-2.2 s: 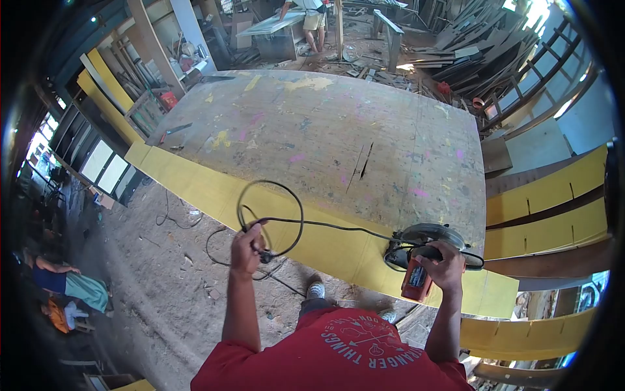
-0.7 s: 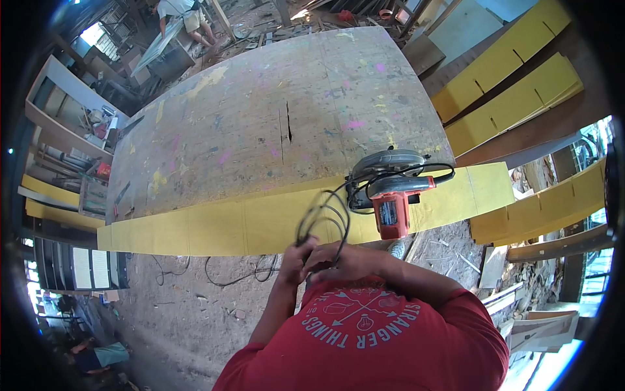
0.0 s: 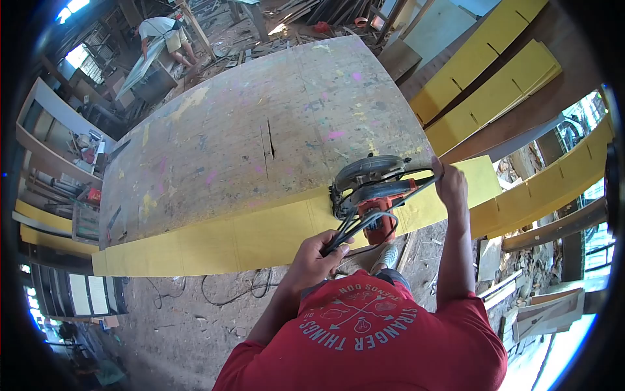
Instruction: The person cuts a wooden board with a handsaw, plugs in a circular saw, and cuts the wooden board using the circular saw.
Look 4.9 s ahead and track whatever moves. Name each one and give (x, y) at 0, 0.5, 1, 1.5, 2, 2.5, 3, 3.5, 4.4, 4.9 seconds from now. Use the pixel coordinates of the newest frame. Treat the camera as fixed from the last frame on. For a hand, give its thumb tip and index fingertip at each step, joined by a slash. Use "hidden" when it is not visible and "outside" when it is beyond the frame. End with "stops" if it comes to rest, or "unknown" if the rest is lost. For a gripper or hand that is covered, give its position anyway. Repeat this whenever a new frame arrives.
black saw power cord with plug: (359, 221) (322, 244) (296, 232) (347, 243) (298, 265) (314, 275) (335, 292) (340, 342) (327, 373) (332, 346)
left hand: (345, 247)/(349, 243) (312, 247)/(319, 257) (304, 257)/(311, 251) (346, 265)/(349, 260) (269, 296)/(286, 277) (304, 304)/(303, 297) (315, 319)/(308, 305) (341, 327)/(302, 306) (332, 377)/(320, 371) (278, 362)/(269, 361)
right hand: (434, 163)/(439, 171) (351, 265)/(343, 262) (346, 185)/(349, 164) (415, 245)/(410, 252) (461, 131)/(465, 120) (472, 268)/(474, 267) (360, 307)/(361, 301) (352, 364)/(349, 356) (336, 377)/(333, 361) (425, 328)/(428, 322)

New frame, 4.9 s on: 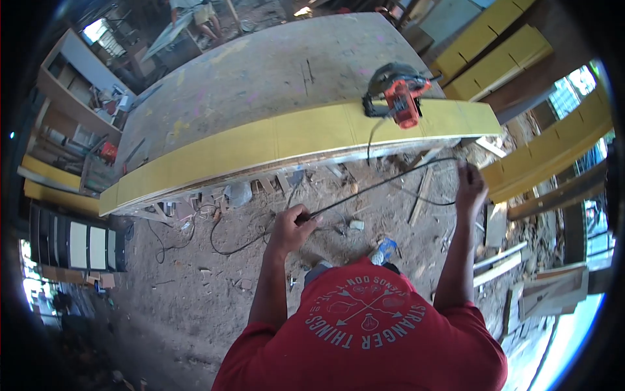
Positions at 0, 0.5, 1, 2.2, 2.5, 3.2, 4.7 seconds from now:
black saw power cord with plug: (381, 183) (362, 227) (386, 228) (388, 253) (395, 216) (378, 208) (369, 214)
white extension socket with cable: (356, 225) (356, 225) (356, 225) (356, 225) (356, 225) (356, 223) (341, 217)
left hand: (319, 220)/(307, 223) (353, 243)/(344, 227) (286, 228)/(275, 229) (309, 289)/(296, 288) (345, 272)/(338, 269) (355, 261)/(350, 261) (341, 216)/(343, 206)
right hand: (461, 163)/(461, 166) (373, 235)/(379, 232) (506, 243)/(504, 249) (482, 219)/(475, 229) (446, 205)/(447, 204) (362, 228)/(362, 222) (350, 222)/(351, 219)

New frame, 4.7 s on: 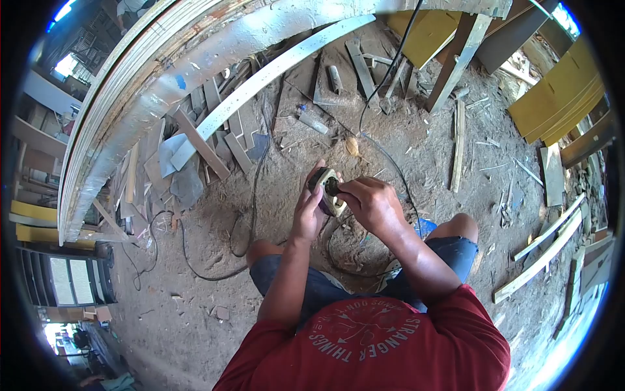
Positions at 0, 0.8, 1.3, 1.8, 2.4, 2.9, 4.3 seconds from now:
black saw power cord with plug: (391, 166) (396, 167) (388, 51) (388, 51) (388, 51) (388, 51) (301, 14)
white extension socket with cable: (328, 192) (343, 190) (375, 179) (375, 179) (375, 179) (375, 179) hidden
left hand: (318, 185)/(323, 163) (353, 192)/(328, 170) (330, 158)/(327, 133) outside outside outside unknown
right hand: (343, 197)/(344, 189) (351, 199)/(350, 190) (354, 193)/(351, 182) (378, 68)/(378, 73) unknown

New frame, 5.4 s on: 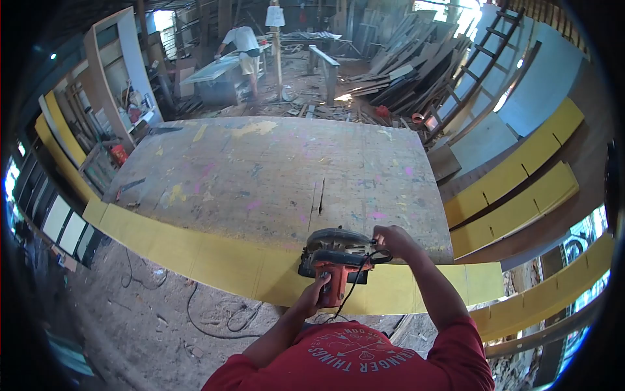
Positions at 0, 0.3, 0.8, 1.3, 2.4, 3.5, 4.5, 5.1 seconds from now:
black saw power cord with plug: (361, 269) (364, 268) (351, 289) (355, 297) (392, 281) (437, 277) (408, 278) (408, 278)
right hand: (373, 244)/(377, 239) (371, 245)/(378, 241) (323, 260)/(333, 254) (357, 272)/(354, 251) (391, 279)/(393, 271) (451, 272)/(452, 274) (374, 250)/(378, 243) (375, 250)/(378, 241)

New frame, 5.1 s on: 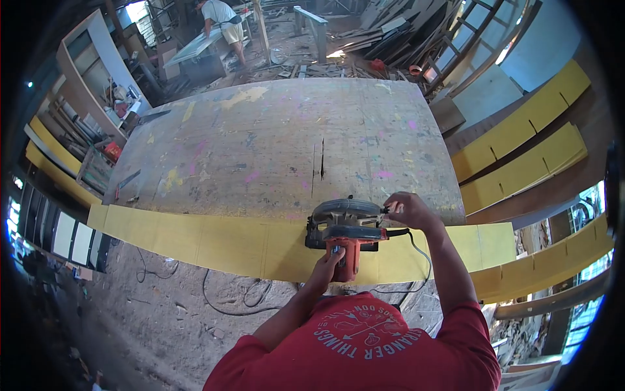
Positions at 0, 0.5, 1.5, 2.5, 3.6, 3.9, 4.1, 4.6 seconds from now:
red and grey circular saw: (347, 233) (346, 233) (349, 234) (361, 236) (500, 328) (519, 285) (520, 268) (507, 286)
left hand: (340, 249)/(347, 252) (341, 249)/(349, 255) (336, 246)/(343, 250) (344, 259)/(344, 250) (501, 266)/(498, 244) (500, 252)/(500, 240) (466, 243)/(463, 224) (459, 254)/(455, 234)
right hand: (385, 216)/(387, 206) (385, 201)/(389, 219) (383, 212)/(393, 214) (363, 266)/(366, 254) (499, 334)/(495, 339) (518, 295)/(514, 299) (519, 279)/(514, 283) (513, 293)/(500, 295)

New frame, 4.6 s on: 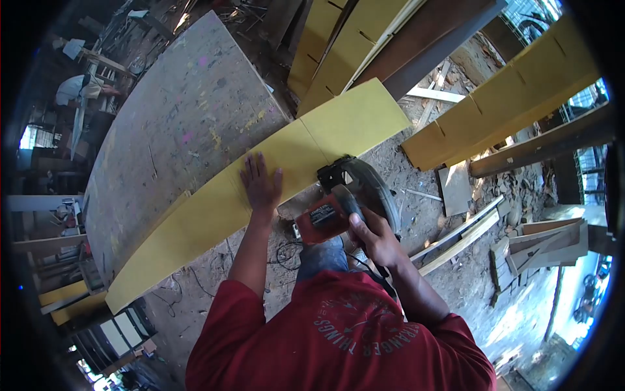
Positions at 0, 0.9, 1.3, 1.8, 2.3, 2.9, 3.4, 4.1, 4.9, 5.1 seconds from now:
red and grey circular saw: (347, 203) (342, 185) (353, 193) (350, 193) (348, 187) (344, 185) (342, 183) (341, 180) (336, 174) (335, 173)
left hand: (280, 171)/(259, 154) (274, 180)/(250, 160) (270, 181)/(249, 163) (274, 185)/(255, 164) (281, 193)/(268, 169) (278, 191)/(264, 167) (276, 190)/(262, 166) (274, 188)/(260, 166) stops
right hand: (351, 219)/(346, 217) (319, 195)/(316, 190) (325, 206)/(322, 208) (320, 205)/(319, 204) (316, 199)/(319, 198) (313, 195)/(315, 194) (310, 192)/(312, 193) (308, 190)/(311, 190) (303, 181)/(305, 185) (302, 179)/(304, 183)

